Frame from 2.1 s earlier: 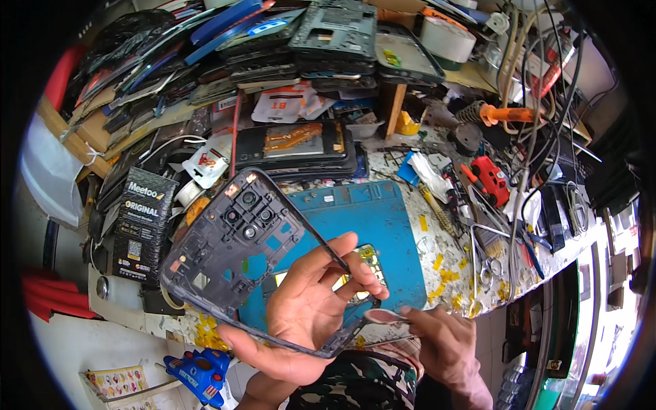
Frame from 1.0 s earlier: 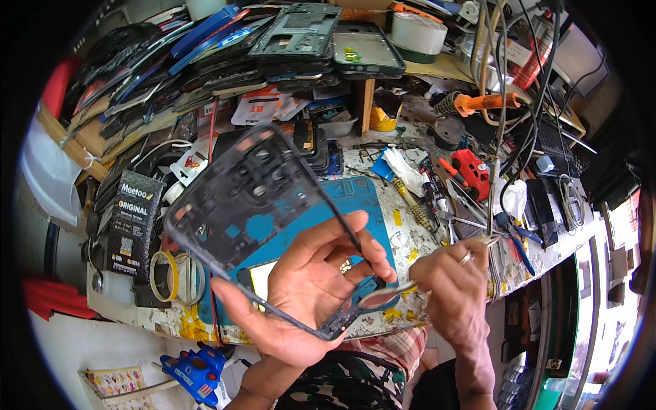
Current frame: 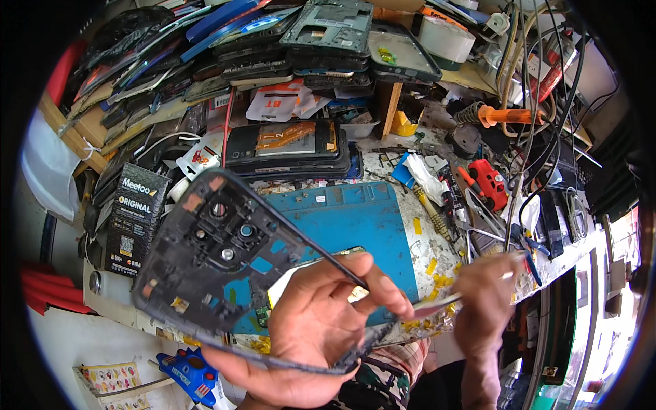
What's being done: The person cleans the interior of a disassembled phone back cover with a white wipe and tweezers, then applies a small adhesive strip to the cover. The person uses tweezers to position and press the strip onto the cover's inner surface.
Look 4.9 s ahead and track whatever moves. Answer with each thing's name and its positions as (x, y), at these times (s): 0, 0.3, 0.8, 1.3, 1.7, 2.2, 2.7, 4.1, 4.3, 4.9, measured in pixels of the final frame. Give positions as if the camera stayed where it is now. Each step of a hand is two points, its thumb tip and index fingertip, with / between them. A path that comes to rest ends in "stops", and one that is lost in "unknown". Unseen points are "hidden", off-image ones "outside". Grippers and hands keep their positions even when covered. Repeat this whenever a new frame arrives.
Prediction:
black phone back cover frame: (256, 282) (255, 308) (295, 276) (313, 282) (340, 292) (371, 313) (379, 328) (378, 340) stops
cleaning toothbrush: (456, 297) (418, 361) (425, 317) (416, 318) (421, 316) (445, 308) (447, 312) (430, 313) (424, 319) (428, 315)
left hand: (179, 348)/(340, 243) (181, 368)/(335, 261) (208, 308)/(355, 243) (233, 314)/(362, 245) (256, 318)/(374, 273) (305, 298)/(403, 305) (327, 323)/(404, 327) (318, 326)/(400, 337) (318, 320)/(398, 339) (338, 316)/(396, 351)
right hand: (450, 283)/(450, 285) (407, 347)/(414, 346) (415, 323)/(419, 317) (411, 326)/(408, 314) (420, 316)/(416, 310) (444, 310)/(444, 305) (447, 309)/(447, 308) (429, 311)/(427, 316) (434, 310)/(420, 316) (441, 311)/(430, 307)

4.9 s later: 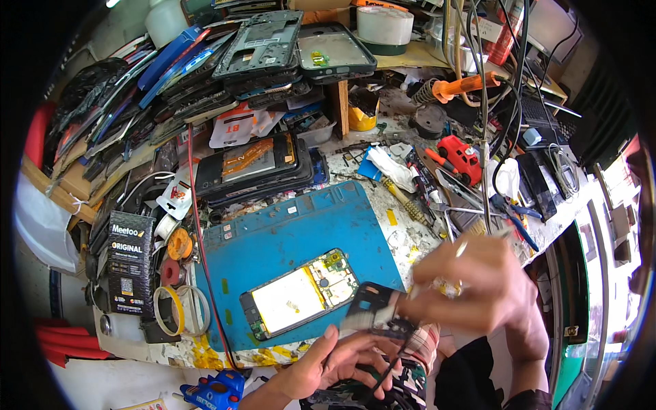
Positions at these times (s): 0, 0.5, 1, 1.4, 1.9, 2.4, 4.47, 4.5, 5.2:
black phone back cover frame: (371, 338) (335, 328) (357, 325) (350, 321) (300, 314) (321, 306) (328, 364) (326, 361) (335, 369)
cleaning toothbrush: (410, 305) (421, 305) (444, 300) (428, 310) (421, 311) (435, 324) (444, 333) (442, 329) (418, 314)
left hand: (321, 320)/(394, 345) (268, 349)/(356, 308) (283, 392)/(348, 311) (274, 384)/(340, 297) (225, 321)/(333, 306) (236, 364)/(298, 276) outside/(223, 323) outside/(225, 320) outside/(233, 297)
right hand: (424, 299)/(408, 297) (431, 303)/(419, 297) (437, 300)/(436, 290) (422, 307)/(415, 300) (373, 358)/(375, 307) (379, 333)/(377, 317) (383, 338)/(375, 318) (381, 336)/(373, 317) (372, 338)/(369, 328)

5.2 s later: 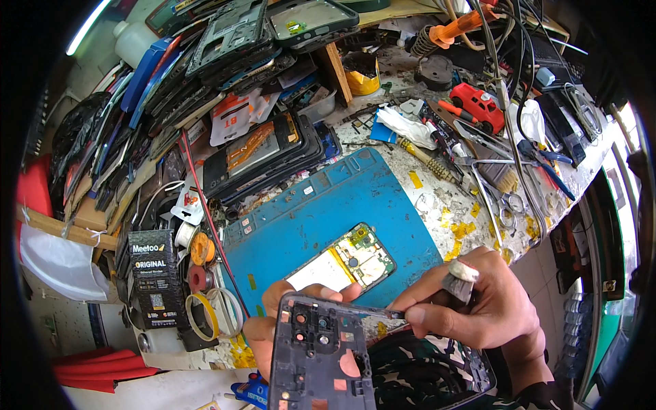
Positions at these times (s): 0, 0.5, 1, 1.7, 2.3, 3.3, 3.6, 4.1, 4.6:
black phone back cover frame: (371, 359) (362, 356) (341, 362) (363, 339) (339, 332) (333, 322) (328, 322) (334, 325) (333, 328)
cleaning toothbrush: (457, 287) (450, 290) (423, 283) (484, 133) hidden hidden hidden hidden hidden
metal tweezers: (488, 208) (488, 208) (488, 208) (488, 208) (493, 191) (543, 200) (518, 232) (449, 298) (418, 305)
left hand: outside/(254, 296) outside/(260, 284) (273, 407)/(270, 285) (289, 370)/(287, 273) (297, 356)/(298, 267) (294, 351)/(293, 268) (295, 349)/(291, 267) (298, 361)/(284, 272) (302, 341)/(287, 264)
right hand: (409, 320)/(405, 308) (407, 317)/(399, 305) (399, 318)/(389, 291) (488, 144)/(491, 124) (499, 193)/(496, 176) (578, 197)/(590, 176) (520, 230)/(537, 196) (420, 314)/(424, 295) (395, 320)/(388, 300)

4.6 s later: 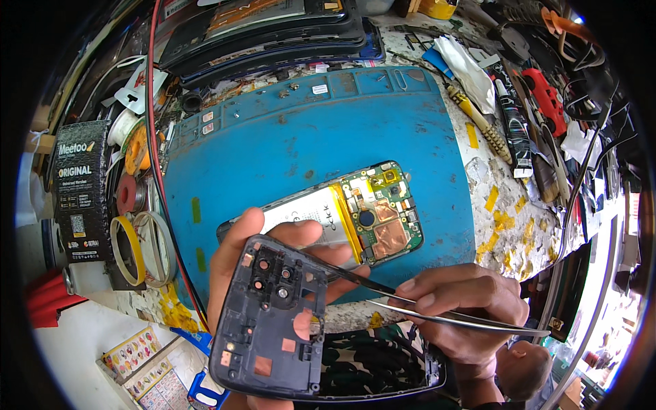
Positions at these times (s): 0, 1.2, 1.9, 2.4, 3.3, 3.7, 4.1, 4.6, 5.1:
black phone back cover frame: (323, 328) (322, 333) (325, 331) (324, 338) (494, 325) (480, 320) (461, 322) (448, 311) (431, 321)
metal tweezers: (461, 320) (467, 310) (469, 307) (479, 303) (567, 322) (548, 314) (534, 307) (538, 306) (527, 310)
left hand: (284, 378)/(255, 193) (282, 346)/(258, 187) (289, 334)/(259, 190) (285, 329)/(260, 189) (509, 381)/(440, 202) (508, 372)/(411, 198) outside/(366, 195) outside/(341, 192) outside/(326, 200)
right hand: (404, 320)/(413, 297) (396, 311)/(410, 291) (399, 310)/(413, 288) (419, 310)/(440, 293) (544, 326)/(550, 311) (514, 326)/(533, 311) (499, 323)/(521, 305) (490, 323)/(513, 302) (462, 320)/(490, 297)

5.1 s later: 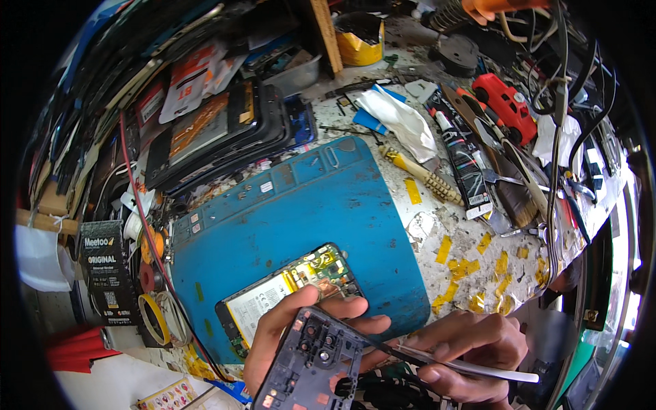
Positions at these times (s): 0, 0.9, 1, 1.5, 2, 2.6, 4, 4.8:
black phone back cover frame: (354, 377) (293, 392) (282, 394) (281, 397) (313, 402) (379, 405) (339, 328) (339, 328)
metal tweezers: (466, 367) (466, 288) (482, 260) (448, 228) stops
white wipe: (400, 123) (400, 123) (400, 123) (400, 123) (400, 123) (400, 123) (397, 108) (262, 380)
opened phone with exposed battery: (287, 297) (287, 297) (287, 297) (287, 297) (287, 297) (293, 302) (268, 260) (267, 262)
left hand: outside/(278, 284) outside/(243, 306) outside/(235, 312) outside/(234, 312) outside/(209, 329) (277, 352)/(208, 283) (265, 372)/(231, 339) (262, 385)/(244, 359)
right hand: (409, 372)/(434, 352) (446, 260)/(451, 233) (476, 229)/(467, 204) (405, 365)/(426, 322) outside/(368, 374) outside/(430, 373) (417, 106)/(407, 80) (443, 276)/(452, 258)

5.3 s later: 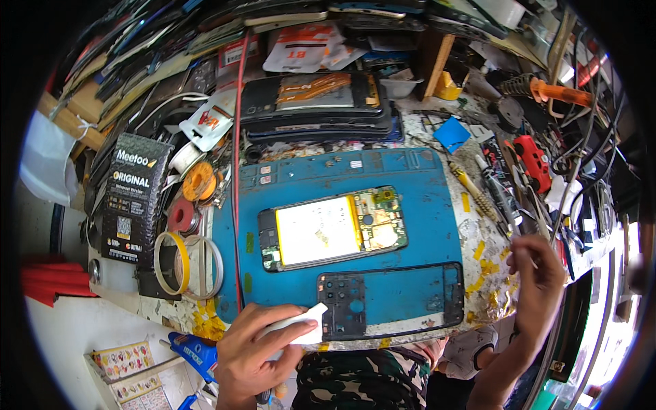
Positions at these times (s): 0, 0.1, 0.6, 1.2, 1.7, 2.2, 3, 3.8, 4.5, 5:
metal tweezers: (512, 228) (532, 241) (529, 242) hidden hidden (496, 294) (414, 307) (407, 303) (406, 303) (396, 304)
white wipe: (299, 326) (302, 320) (290, 305) (293, 318) (315, 334) (314, 313) (330, 320) (337, 298) (326, 303) (322, 304)
left hand: (299, 337)/(313, 316) (305, 342)/(312, 312) (285, 315)/(290, 296) (287, 329)/(285, 299) (304, 342)/(310, 320) (305, 326)/(322, 299) (318, 325)/(333, 315) (313, 306)/(329, 279) (332, 321)/(334, 296) (333, 320)/(333, 300)
right hand: (518, 255)/(513, 242) (536, 271)/(537, 249) (516, 260)/(517, 255) (515, 300)/(519, 294) (523, 303)/(516, 288) (515, 323)/(494, 258) (383, 318)/(397, 299) (372, 318)/(384, 294) (361, 312)/(371, 299) (358, 326)/(365, 304)

